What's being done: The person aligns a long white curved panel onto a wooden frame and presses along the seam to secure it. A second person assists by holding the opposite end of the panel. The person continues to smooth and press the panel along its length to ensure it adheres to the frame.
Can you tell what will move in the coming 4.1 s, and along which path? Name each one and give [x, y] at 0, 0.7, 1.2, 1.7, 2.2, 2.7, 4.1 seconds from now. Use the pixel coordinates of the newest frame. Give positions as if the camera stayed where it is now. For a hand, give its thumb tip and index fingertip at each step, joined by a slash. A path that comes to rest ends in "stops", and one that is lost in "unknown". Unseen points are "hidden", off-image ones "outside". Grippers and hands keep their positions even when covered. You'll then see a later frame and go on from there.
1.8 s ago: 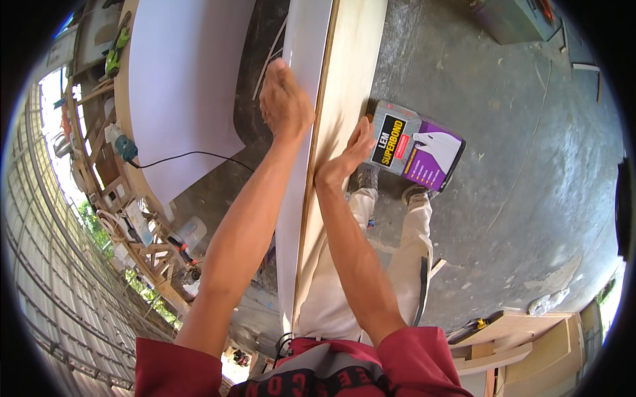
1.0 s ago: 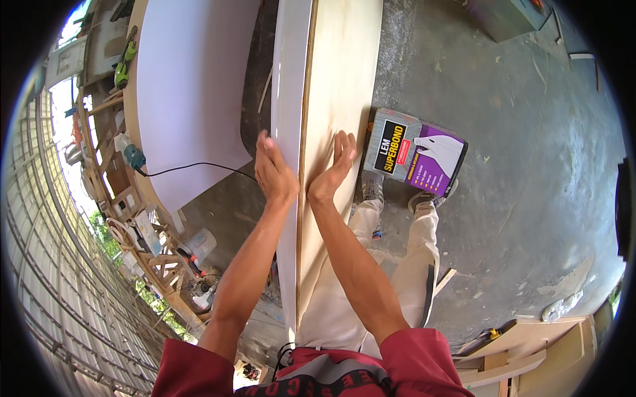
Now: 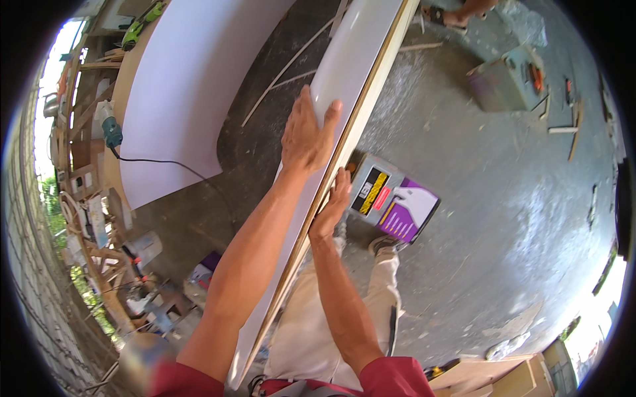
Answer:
long white curved panel: [318, 149] [314, 170] [309, 191] [310, 192] [305, 176] [293, 186] [336, 86]
left hand: [340, 103]/[300, 91] [262, 251]/[265, 243] [255, 282]/[254, 272] [255, 283]/[254, 270] [310, 198]/[277, 165] [334, 138]/[299, 112] outside
right hand: [350, 186]/[347, 171] [346, 175]/[337, 160] [343, 175]/[330, 165] [343, 177]/[332, 166] [334, 195]/[333, 179] [325, 198]/[332, 183] [338, 110]/[359, 105]

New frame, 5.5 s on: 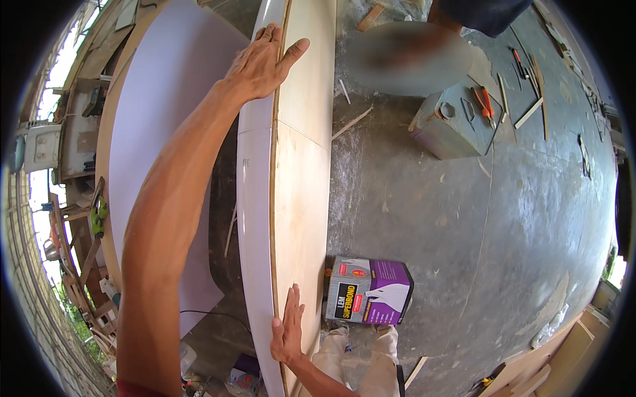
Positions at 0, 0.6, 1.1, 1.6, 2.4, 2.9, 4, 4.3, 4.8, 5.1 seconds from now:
long white curved panel: [256, 263] [253, 247] [256, 262] [264, 282] [269, 280] [275, 312] [275, 337] stops
left hand: [308, 46]/[273, 25] [313, 32]/[275, 8] [308, 38]/[277, 9] [306, 123]/[274, 81] [253, 295]/[250, 273] [268, 358]/[264, 350] [274, 353]/[266, 349] stops
right hand: [275, 317]/[293, 289] [269, 318]/[293, 290] [251, 314]/[293, 284] [256, 305]/[297, 276] [267, 291]/[305, 268] [271, 288]/[302, 270] [273, 284]/[298, 259] [253, 306]/[240, 288] [258, 316]/[255, 288] [259, 316]/[259, 290]

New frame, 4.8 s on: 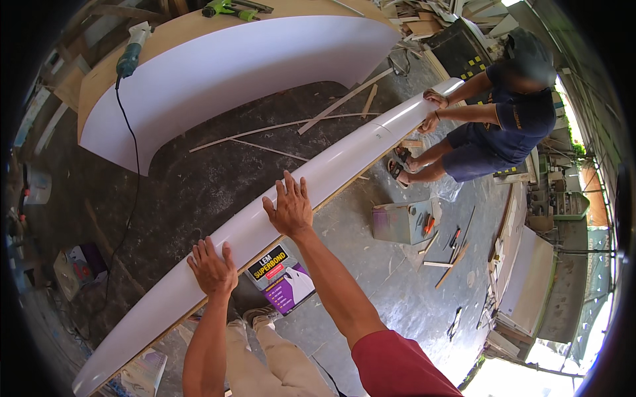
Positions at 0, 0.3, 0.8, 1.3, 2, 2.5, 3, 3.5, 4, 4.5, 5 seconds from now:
long white curved panel: [246, 231] [243, 232] [242, 233] [253, 231] [230, 242] [220, 257] [215, 261] [212, 260] [222, 254] [228, 248] [226, 249]
left hand: [225, 245]/[207, 239] [225, 246]/[206, 240] [227, 252]/[207, 244] [230, 255]/[209, 247] [232, 249]/[213, 241] [241, 282]/[206, 252] [216, 294]/[191, 266] [215, 289]/[192, 263] [213, 298]/[188, 268] stops
right hand: [265, 199]/[279, 182] [265, 200]/[279, 185] [262, 207]/[279, 190] [264, 215]/[279, 195] [236, 242]/[242, 218] [237, 229]/[245, 209] [239, 222]/[245, 203] [234, 232]/[236, 207] [248, 214]/[254, 195] stops

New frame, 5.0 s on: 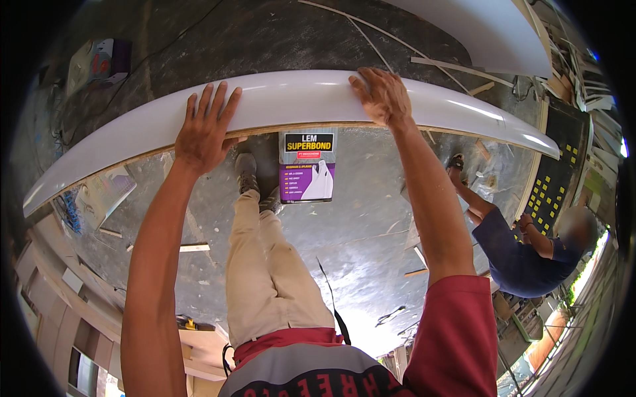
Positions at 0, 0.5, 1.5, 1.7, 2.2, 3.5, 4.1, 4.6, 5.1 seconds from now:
long white curved panel: [298, 97] [289, 97] [244, 99] [249, 99] [235, 102] [123, 136] [114, 142] stops
left hand: [238, 138]/[236, 91] [245, 133]/[247, 90] [256, 128]/[257, 87] [255, 128]/[257, 87] [261, 128]/[253, 83] [138, 154]/[117, 120] [138, 153]/[123, 119] [141, 148]/[126, 112] [143, 149]/[127, 116]
right hand: [354, 78]/[362, 72] [359, 75]/[366, 69] [368, 74]/[374, 68] [368, 75]/[374, 69] [327, 78]/[342, 64] [97, 130]/[100, 96] [91, 162]/[92, 121] [89, 166]/[87, 132] [90, 166]/[84, 142]

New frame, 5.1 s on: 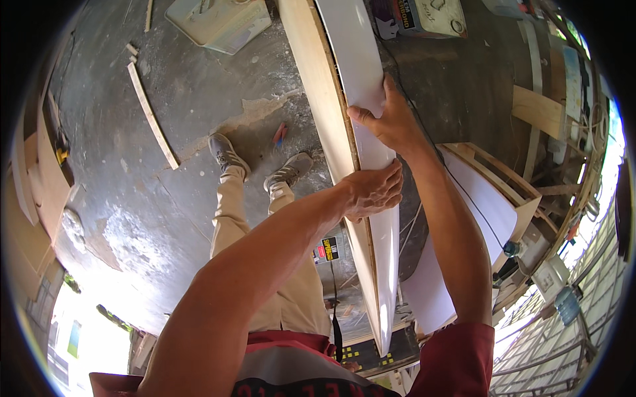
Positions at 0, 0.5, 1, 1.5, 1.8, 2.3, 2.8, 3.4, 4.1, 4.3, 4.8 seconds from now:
long white curved panel: [379, 189] [380, 183] [382, 185] [381, 187] [381, 187] [380, 189] [376, 198] [359, 186] [372, 188] [371, 192] [376, 206]
left hand: [362, 213]/[396, 189] [363, 213]/[396, 187] [375, 210]/[404, 188] [370, 197]/[398, 177] [362, 208]/[390, 184] [360, 210]/[391, 187] [352, 197]/[390, 187] [339, 198]/[375, 185] [345, 197]/[381, 181] [346, 198]/[380, 181] [343, 206]/[388, 183]
right hand: [347, 109]/[374, 75] [352, 98]/[369, 74] [352, 93]/[384, 72] [352, 124]/[387, 66] [349, 128]/[384, 69] [348, 143]/[384, 80] [336, 141]/[376, 85] [320, 152]/[370, 96] [338, 133]/[377, 99] [331, 144]/[379, 102] [401, 210]/[406, 210]

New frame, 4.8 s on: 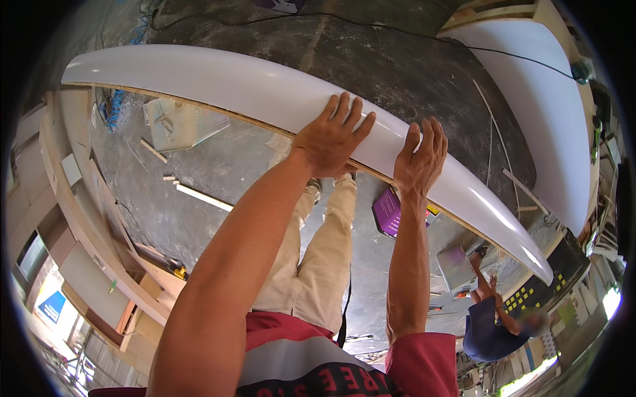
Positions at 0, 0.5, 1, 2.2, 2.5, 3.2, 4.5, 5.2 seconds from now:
long white curved panel: [383, 142] [406, 158] [375, 140] [304, 110] [304, 106] [265, 92] [220, 80] [197, 72]
left hand: [357, 165]/[371, 114] [348, 164]/[366, 111] [330, 111]/[325, 79] [255, 62]/[246, 57] [255, 63]/[247, 54] [179, 56]/[176, 49] [189, 57]/[186, 47] [146, 49]/[146, 49]
right hand: [407, 126]/[419, 120] [394, 129]/[413, 129] [397, 134]/[414, 132] [299, 89]/[315, 85] [267, 76]/[291, 74] [269, 84]/[296, 78] [203, 67]/[226, 57] [201, 60]/[228, 55]

